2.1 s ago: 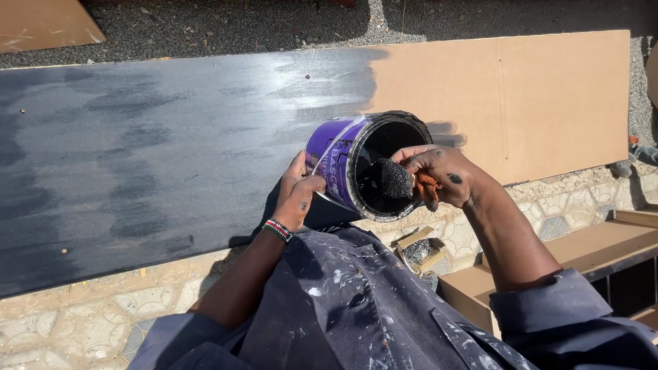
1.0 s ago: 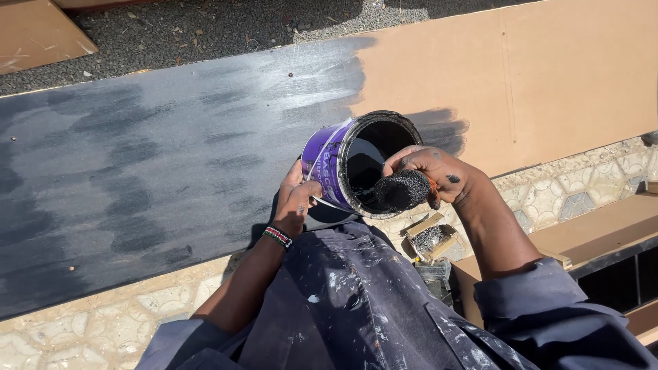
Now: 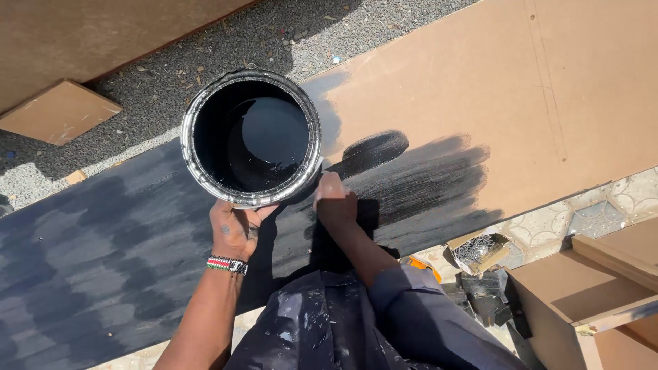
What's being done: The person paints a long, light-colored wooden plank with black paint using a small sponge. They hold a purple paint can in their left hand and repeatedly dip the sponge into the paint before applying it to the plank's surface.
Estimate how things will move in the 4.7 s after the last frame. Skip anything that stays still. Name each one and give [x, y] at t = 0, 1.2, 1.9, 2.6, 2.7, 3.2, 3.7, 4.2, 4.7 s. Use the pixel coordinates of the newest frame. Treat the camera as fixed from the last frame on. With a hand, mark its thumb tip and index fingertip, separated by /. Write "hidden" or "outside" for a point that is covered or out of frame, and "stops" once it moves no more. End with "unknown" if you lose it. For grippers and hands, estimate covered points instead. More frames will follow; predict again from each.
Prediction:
purple can of black paint: [254, 141] [245, 103] [237, 100] [279, 158] [291, 173] [314, 232] [322, 241] [326, 234] [327, 233]
paint-soaked sponge with orange cloth: hidden [363, 152] [418, 113] [383, 180] [345, 220] [300, 238] [308, 267] [332, 278] [337, 257]
left hand: [241, 192]/[243, 178] [227, 164]/[232, 153] [225, 159]/[232, 138] [246, 216]/[239, 186] [252, 228]/[241, 198] [264, 270]/[256, 223] [268, 285]/[260, 231] [275, 274]/[264, 223] [275, 269]/[267, 220]
right hand: [324, 192]/[327, 192] [366, 161]/[368, 154] [422, 118]/[425, 117] [377, 188]/[383, 162] [339, 229]/[342, 198] [314, 246]/[314, 243] [310, 269]/[311, 272] [333, 269]/[322, 261] [341, 234]/[351, 246]

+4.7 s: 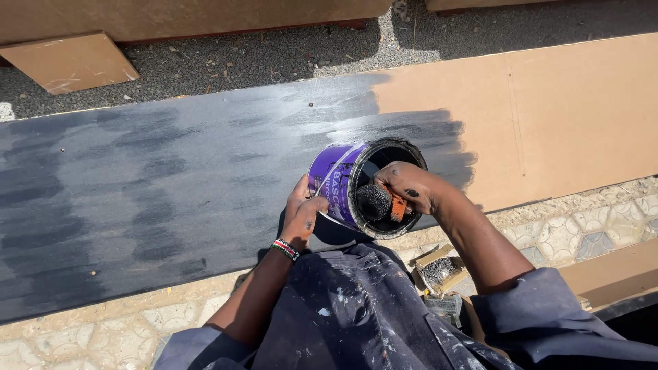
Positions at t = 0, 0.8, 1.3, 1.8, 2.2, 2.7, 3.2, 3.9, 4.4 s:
purple can of black paint: [367, 188] [315, 123] [298, 85] [341, 24] [338, 17] [338, 12] [324, 3] outside [279, 12]
paint-soaked sponge with orange cloth: [378, 202] [379, 113] [410, 120] [417, 114] [340, 125] hidden hidden [418, 74] hidden
left hand: [319, 210]/[311, 174] [304, 152]/[294, 136] [282, 128]/[280, 118] [330, 63]/[332, 56] [324, 66]/[328, 55] [323, 56]/[328, 47] [313, 58]/[317, 44] [319, 49]/[324, 42] [269, 76]/[273, 62]
right hand: [384, 184]/[394, 191] [381, 120]/[382, 117] [410, 127]/[412, 122] [421, 119]/[421, 119] [339, 137]/[341, 138] [334, 134]/[336, 137] [330, 121]/[328, 118] [422, 84]/[422, 74] [320, 101]/[324, 99]

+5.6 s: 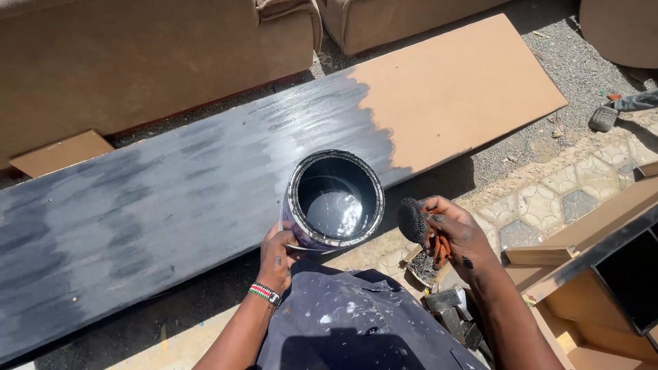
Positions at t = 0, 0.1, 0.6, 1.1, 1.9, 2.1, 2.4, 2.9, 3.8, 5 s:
purple can of black paint: [332, 201] [341, 205] [359, 203] [337, 195] [266, 186] [256, 191] [249, 198] [229, 212] [311, 170] [321, 181]
paint-soaked sponge with orange cloth: [418, 224] [424, 221] [401, 219] [383, 201] [291, 112] [286, 116] [280, 107] [269, 106] [376, 125] [399, 180]
left hand: [295, 242]/[293, 231] [300, 241]/[300, 231] [319, 247]/[299, 224] [298, 243]/[285, 221] [228, 204]/[224, 191] [222, 209]/[222, 201] [211, 212]/[211, 211] [199, 228]/[201, 224] [289, 199]/[283, 186] [303, 220]/[296, 208]
right hand: [428, 220]/[421, 212] [433, 211]/[424, 207] [410, 221]/[397, 208] [390, 205]/[381, 187] [296, 107]/[294, 103] [287, 110]/[288, 111] [283, 104]/[285, 104] [273, 110]/[273, 107] [380, 123]/[372, 118] [402, 175]/[400, 170]

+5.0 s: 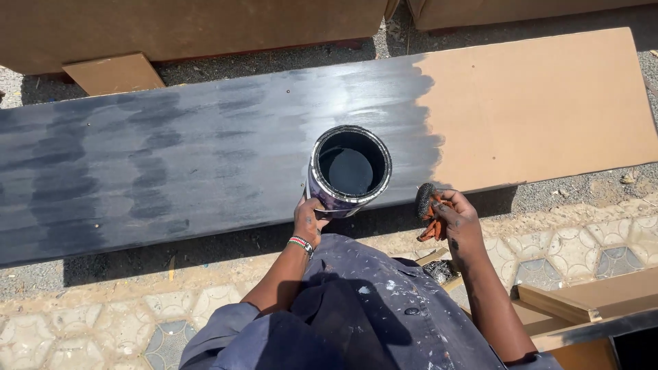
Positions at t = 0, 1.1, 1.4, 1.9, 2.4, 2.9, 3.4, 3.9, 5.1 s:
purple can of black paint: [349, 171] [297, 160] [281, 151] [281, 149] [281, 149] [281, 149] [281, 149] [281, 149] [292, 149]
paint-soaked sponge with orange cloth: [429, 207] [317, 166] [328, 169] [342, 171] [332, 179] [319, 198] [317, 215] [335, 208] [332, 187]
left hand: [320, 209]/[316, 193] [273, 195]/[270, 186] [251, 164]/[243, 139] [314, 151]/[315, 140] [302, 163]/[303, 159] [267, 209]/[271, 203] [268, 241]/[269, 235] [272, 234]/[273, 229] [276, 180]/[271, 182]
right hand: [434, 203]/[434, 196] [323, 167]/[320, 155] [332, 165]/[330, 154] [348, 169]/[343, 159] [337, 175]/[331, 165] [325, 195]/[315, 186] [320, 224]/[317, 216] [339, 206]/[335, 202] [334, 177]/[335, 172]

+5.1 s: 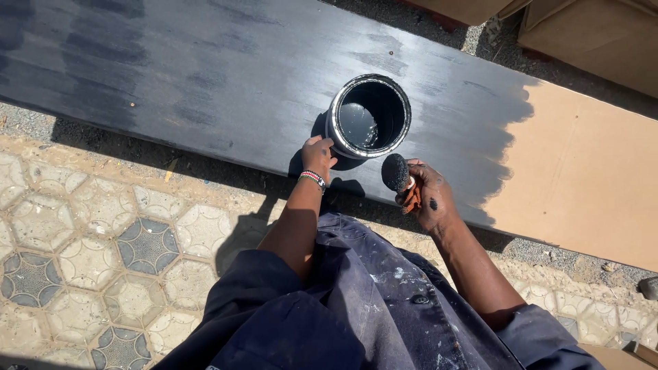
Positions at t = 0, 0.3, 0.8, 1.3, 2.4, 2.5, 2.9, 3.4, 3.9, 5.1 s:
purple can of black paint: [368, 117] [365, 126] [366, 128] [374, 122] [387, 112] [398, 112] [415, 136] [437, 181] [444, 194] [473, 201]
paint-soaked sponge with orange cloth: [399, 178] [393, 183] [352, 175] [367, 171] [408, 176] [418, 187] [498, 199] [485, 201] hidden [455, 200]
left hand: [332, 138]/[322, 137] [329, 146]/[321, 144] [330, 152]/[330, 155] [341, 162]/[322, 145] [342, 146]/[329, 140] [350, 146]/[341, 138] [357, 163]/[358, 152] [378, 169]/[385, 166] [380, 188]/[394, 178] [412, 190]/[430, 160]
right hand: [409, 170]/[408, 164] [399, 164]/[389, 163] [353, 156]/[348, 148] [367, 144]/[361, 149] [414, 157]/[406, 163] [426, 166]/[413, 170] [505, 188]/[503, 182] [468, 213]/[469, 197] [464, 213]/[480, 211] [461, 213]/[457, 208]

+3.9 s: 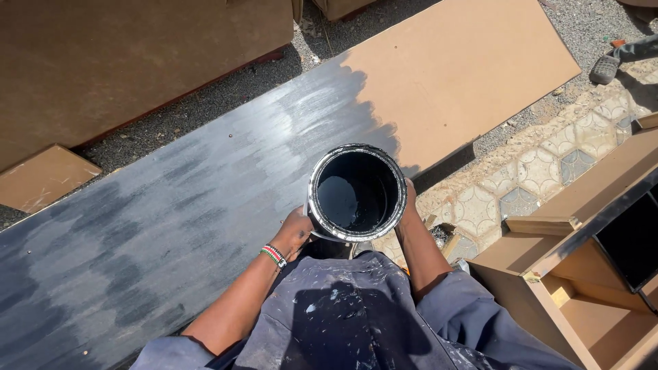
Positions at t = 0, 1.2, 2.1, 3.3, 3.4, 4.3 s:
purple can of black paint: [356, 194] [369, 191] [365, 190] [369, 186] [366, 180] [378, 187]
paint-soaked sponge with orange cloth: hidden [367, 191] [383, 203] [401, 190] [408, 192] [417, 198]
left hand: [316, 227]/[322, 209] [330, 215]/[326, 179] [335, 214]/[334, 187] [322, 211]/[319, 184] [316, 205]/[312, 180] [330, 212]/[335, 186]
right hand: [396, 181]/[406, 167] [379, 197]/[375, 193] [396, 202]/[390, 191] [404, 188]/[396, 185] [417, 191]/[412, 185] [424, 197]/[417, 191]

